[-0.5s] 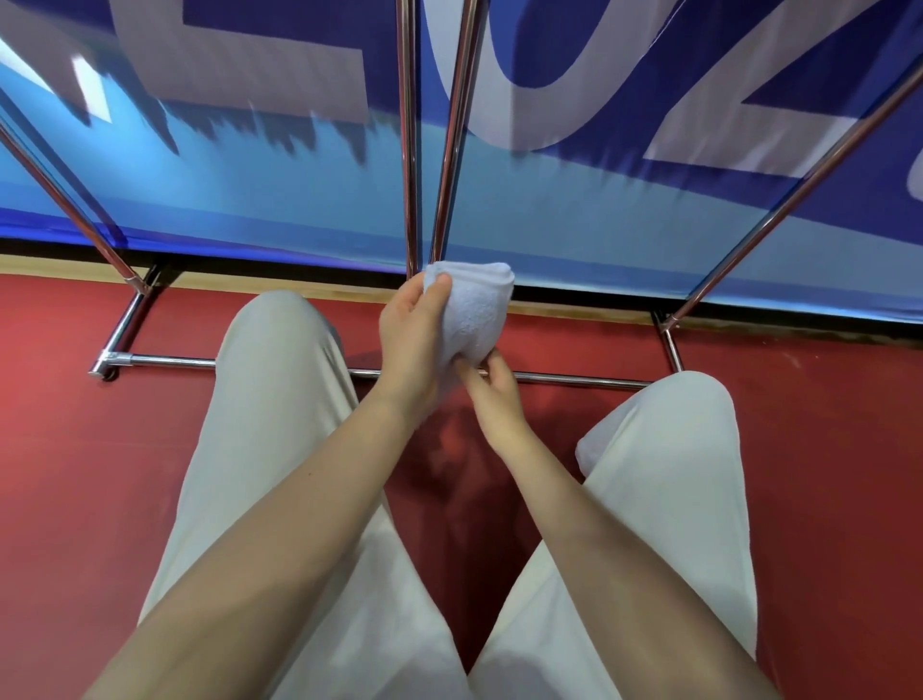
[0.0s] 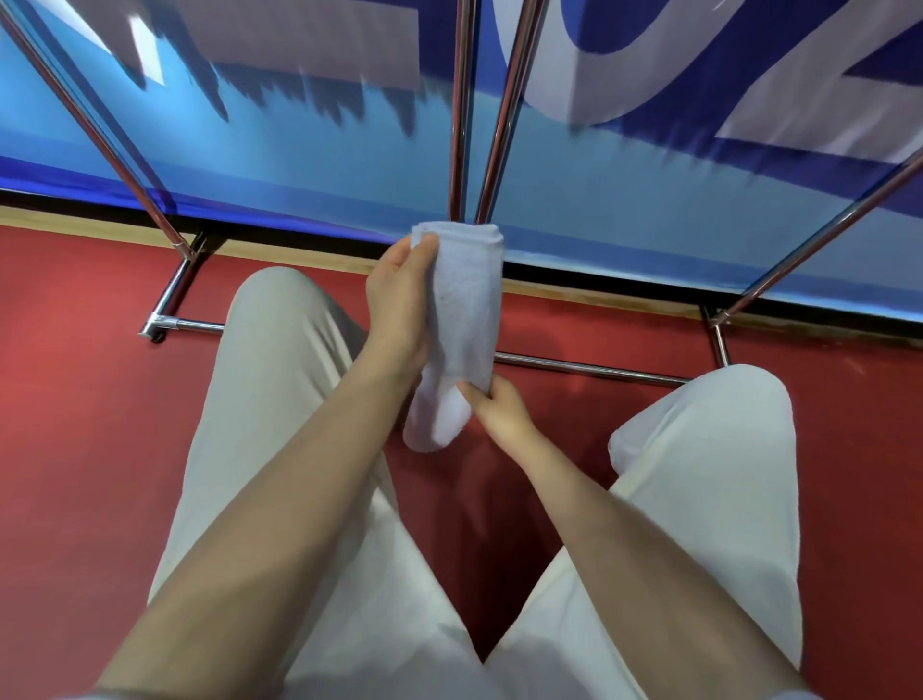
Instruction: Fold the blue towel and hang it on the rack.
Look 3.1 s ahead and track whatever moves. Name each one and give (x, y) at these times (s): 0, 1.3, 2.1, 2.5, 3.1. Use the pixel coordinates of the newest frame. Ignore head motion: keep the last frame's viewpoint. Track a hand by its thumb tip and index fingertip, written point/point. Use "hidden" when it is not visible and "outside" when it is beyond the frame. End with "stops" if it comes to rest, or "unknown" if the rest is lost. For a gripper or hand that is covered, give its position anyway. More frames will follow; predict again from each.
light blue towel: (459, 325) (790, 173) outside outside outside
left hand: (434, 244)/(451, 244) (592, 49)/(600, 22) outside outside outside
right hand: (459, 383)/(458, 387) (879, 104)/(846, 139) outside outside outside

